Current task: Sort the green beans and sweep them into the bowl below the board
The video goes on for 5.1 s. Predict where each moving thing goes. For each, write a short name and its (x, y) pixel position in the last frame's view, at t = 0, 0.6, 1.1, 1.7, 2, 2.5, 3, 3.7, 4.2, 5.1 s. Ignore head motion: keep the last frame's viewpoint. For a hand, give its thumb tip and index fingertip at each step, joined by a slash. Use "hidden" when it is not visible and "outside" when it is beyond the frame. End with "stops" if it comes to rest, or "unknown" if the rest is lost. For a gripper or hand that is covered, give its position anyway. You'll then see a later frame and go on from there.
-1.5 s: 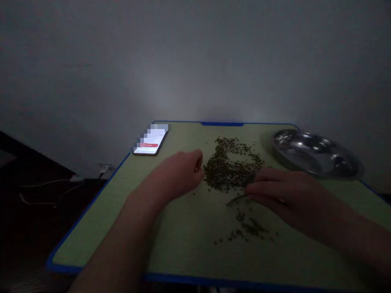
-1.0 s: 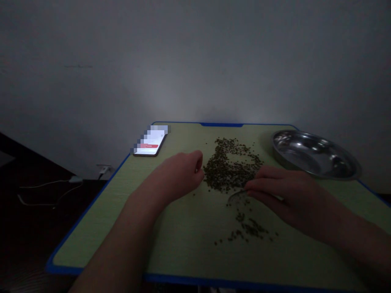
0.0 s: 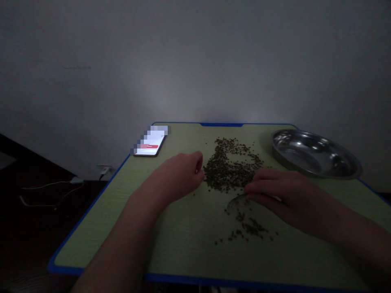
clear plastic protractor: (244, 203) (238, 196) (238, 194) (233, 183) (195, 172) (194, 157) (196, 168) (181, 187) (192, 196) (203, 216)
left hand: (198, 172)/(196, 174) (197, 171)/(195, 173) (199, 170)/(195, 172) (186, 157)/(185, 158) (175, 138)/(173, 141) (173, 136)/(170, 138) (172, 136)/(170, 138) (174, 138)/(171, 139) (177, 139)/(176, 140) (183, 142)/(181, 143)
right hand: (250, 195)/(245, 198) (244, 194)/(238, 196) (246, 189)/(240, 192) (239, 177)/(236, 180) (204, 170)/(199, 175) (197, 149)/(196, 152) (190, 161)/(188, 162) (180, 178)/(177, 179) (189, 186)/(184, 187) (200, 206)/(193, 207)

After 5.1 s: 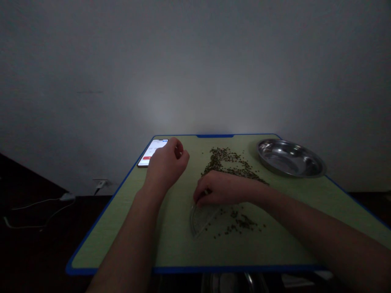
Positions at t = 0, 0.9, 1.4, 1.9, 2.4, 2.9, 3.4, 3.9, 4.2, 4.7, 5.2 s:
clear plastic protractor: (203, 215) (217, 214) (230, 201) (255, 192) (258, 199) (253, 199) (257, 199) (256, 195) (255, 200) (237, 185) (245, 199)
left hand: (184, 152)/(182, 153) (187, 155)/(185, 156) (188, 156)/(184, 158) (189, 157)/(186, 159) (192, 158)/(189, 160) (194, 160)/(190, 162) stops
right hand: (199, 206)/(193, 208) (214, 204)/(211, 205) (230, 191)/(229, 193) (253, 184)/(252, 189) (256, 188)/(255, 193) (253, 189)/(253, 195) (257, 188)/(256, 195) (259, 186)/(256, 190) (254, 189)/(253, 194) (235, 179)/(237, 182) (246, 190)/(246, 195)

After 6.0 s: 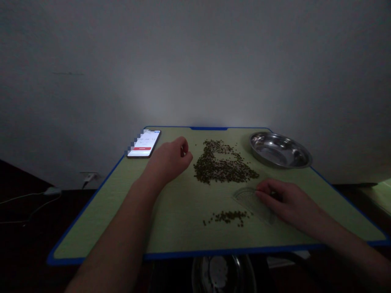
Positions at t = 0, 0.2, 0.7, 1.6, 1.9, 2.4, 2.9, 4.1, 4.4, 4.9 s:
clear plastic protractor: (255, 203) (242, 206) (210, 201) (222, 211) (233, 208) (236, 217) (235, 226) (233, 236) stops
small batch of green beans: (229, 216) (228, 217) (227, 218) (233, 222) (234, 223) (237, 233) (238, 242) (238, 249) (238, 251) hidden
right hand: (256, 192)/(260, 200) (243, 194)/(245, 200) (209, 189)/(205, 191) (221, 198)/(220, 201) (232, 195)/(232, 199) (233, 203)/(234, 208) (231, 210)/(233, 217) (230, 219)/(230, 224) (231, 220)/(230, 225) (233, 223)/(233, 230)

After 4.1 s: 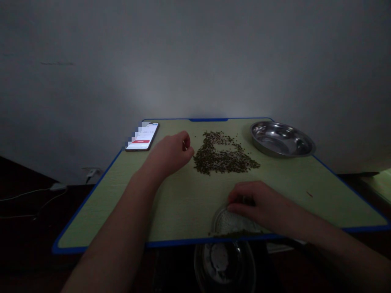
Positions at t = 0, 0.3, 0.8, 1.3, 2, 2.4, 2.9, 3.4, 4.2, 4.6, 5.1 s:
clear plastic protractor: (233, 223) (233, 224) (234, 225) (234, 226) (252, 213) (243, 220) (219, 218) (225, 222) (272, 179) (281, 149) (265, 156)
left hand: (189, 150)/(186, 150) (190, 149)/(187, 150) (190, 150)/(187, 150) (190, 150)/(188, 150) (191, 150)/(189, 151) (191, 151)/(189, 151) (191, 152)/(189, 153) (191, 152)/(189, 153) (177, 141)/(187, 134) (178, 142)/(187, 139) (182, 135)/(184, 134)
right hand: (229, 207)/(229, 212) (230, 208)/(230, 213) (232, 211)/(232, 217) (231, 213)/(232, 219) (252, 199)/(253, 207) (243, 208)/(243, 214) (217, 203)/(215, 207) (222, 208)/(222, 213) (275, 170)/(276, 179) (282, 143)/(275, 139) (264, 151)/(257, 155)

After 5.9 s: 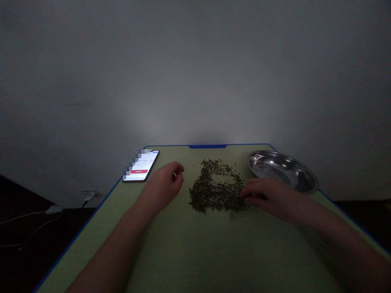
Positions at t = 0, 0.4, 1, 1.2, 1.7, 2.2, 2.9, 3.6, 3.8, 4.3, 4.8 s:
clear plastic protractor: (243, 208) (270, 216) (244, 210) (236, 203) (230, 194) (235, 202) (208, 193) (214, 199) (208, 195) (214, 209) (217, 209)
large pile of green beans: (216, 190) (216, 190) (216, 190) (214, 190) (212, 190) (212, 191) (206, 193) stops
right hand: (245, 199)/(240, 203) (271, 210)/(269, 215) (243, 201)/(243, 206) (237, 195)/(235, 198) (232, 186)/(229, 188) (237, 197)/(239, 204) (208, 188)/(205, 190) (215, 194)/(212, 198) (208, 190)/(206, 193) (218, 206)/(213, 210) (221, 210)/(215, 213)

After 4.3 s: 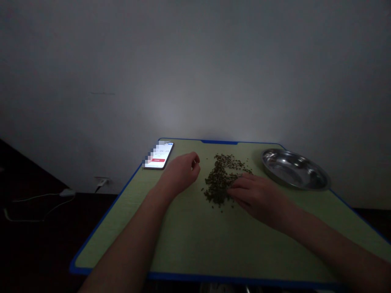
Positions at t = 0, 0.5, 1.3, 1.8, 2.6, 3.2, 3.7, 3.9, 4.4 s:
clear plastic protractor: (230, 195) (233, 196) (243, 209) (246, 210) (253, 214) (241, 192) (243, 203) (245, 206) (246, 213)
left hand: (197, 165)/(198, 165) (197, 165)/(199, 166) (198, 167)/(199, 169) (198, 166)/(199, 168) (198, 167)/(199, 169) (196, 167)/(197, 170) (198, 168)/(197, 171) stops
right hand: (234, 193)/(229, 197) (238, 196)/(232, 199) (252, 212)/(245, 214) (255, 214)/(247, 213) (265, 217)/(254, 216) (242, 185)/(243, 193) (245, 193)/(242, 200) (246, 196)/(243, 203) (245, 202)/(246, 209)

